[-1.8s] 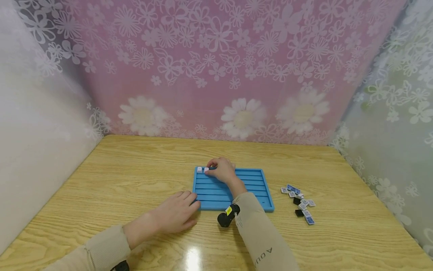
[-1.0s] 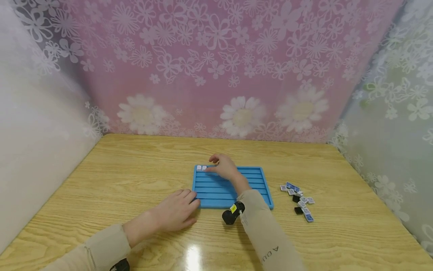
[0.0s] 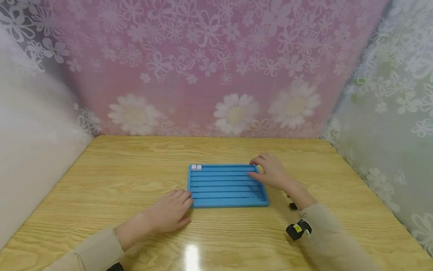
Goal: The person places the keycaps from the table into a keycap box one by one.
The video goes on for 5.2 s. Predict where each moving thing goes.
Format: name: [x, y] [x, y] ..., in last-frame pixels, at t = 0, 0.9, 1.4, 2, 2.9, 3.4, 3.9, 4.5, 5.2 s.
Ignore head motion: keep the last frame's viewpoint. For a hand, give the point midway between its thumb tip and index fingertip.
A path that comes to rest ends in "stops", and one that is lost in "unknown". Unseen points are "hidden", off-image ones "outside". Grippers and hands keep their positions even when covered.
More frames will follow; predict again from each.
white keycap: [278, 185] [278, 185] [278, 185] [277, 183] [266, 178] [255, 179] [245, 178] [238, 180] [234, 181]
right hand: [253, 169] [281, 184] [280, 186] [278, 183] [268, 179] [257, 180] [247, 179] [240, 184] [236, 184]

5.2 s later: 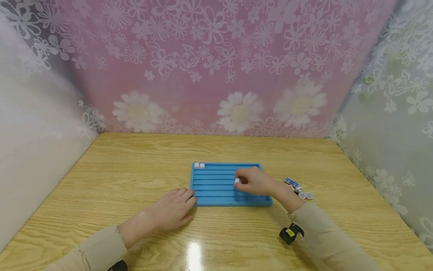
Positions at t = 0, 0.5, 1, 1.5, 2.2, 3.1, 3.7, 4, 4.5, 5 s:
white keycap: [237, 181] [236, 182] [234, 180] [228, 178] [220, 173] [210, 163] [212, 163] [212, 164] [210, 166] [208, 166]
right hand: [239, 183] [236, 183] [236, 182] [228, 179] [222, 174] [213, 164] stops

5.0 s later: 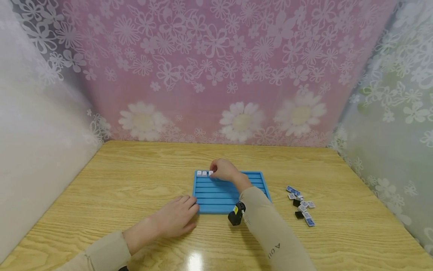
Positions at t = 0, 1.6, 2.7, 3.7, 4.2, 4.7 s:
right hand: [215, 174] [214, 174] [224, 172] [257, 180] [286, 180] [298, 182]

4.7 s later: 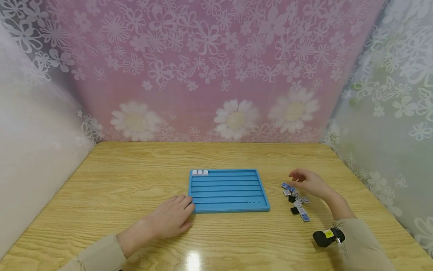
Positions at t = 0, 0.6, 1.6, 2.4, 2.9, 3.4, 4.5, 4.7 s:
white keycap: [287, 193] [287, 193] [285, 190] [280, 185] [273, 179] [261, 174] [243, 177] [241, 178]
right hand: [292, 179] [288, 190] [286, 191] [281, 184] [274, 179] [264, 175] [246, 178] [243, 177]

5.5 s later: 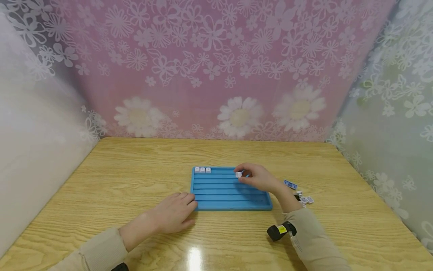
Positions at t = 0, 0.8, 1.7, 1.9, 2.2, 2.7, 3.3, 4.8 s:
white keycap: [239, 175] [235, 175] [226, 173] [224, 171] [219, 166] [218, 164] [215, 169] [213, 170]
right hand: [240, 175] [235, 175] [228, 173] [226, 170] [222, 166] [221, 165] [219, 169] [217, 170]

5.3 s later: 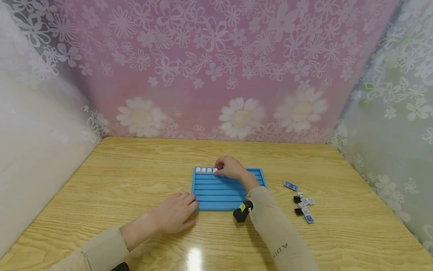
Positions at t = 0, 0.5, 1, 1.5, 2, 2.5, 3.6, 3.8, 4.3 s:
right hand: [219, 170] [225, 168] [240, 168] [261, 171] [286, 177] [305, 181] [312, 202] [312, 203] [313, 198]

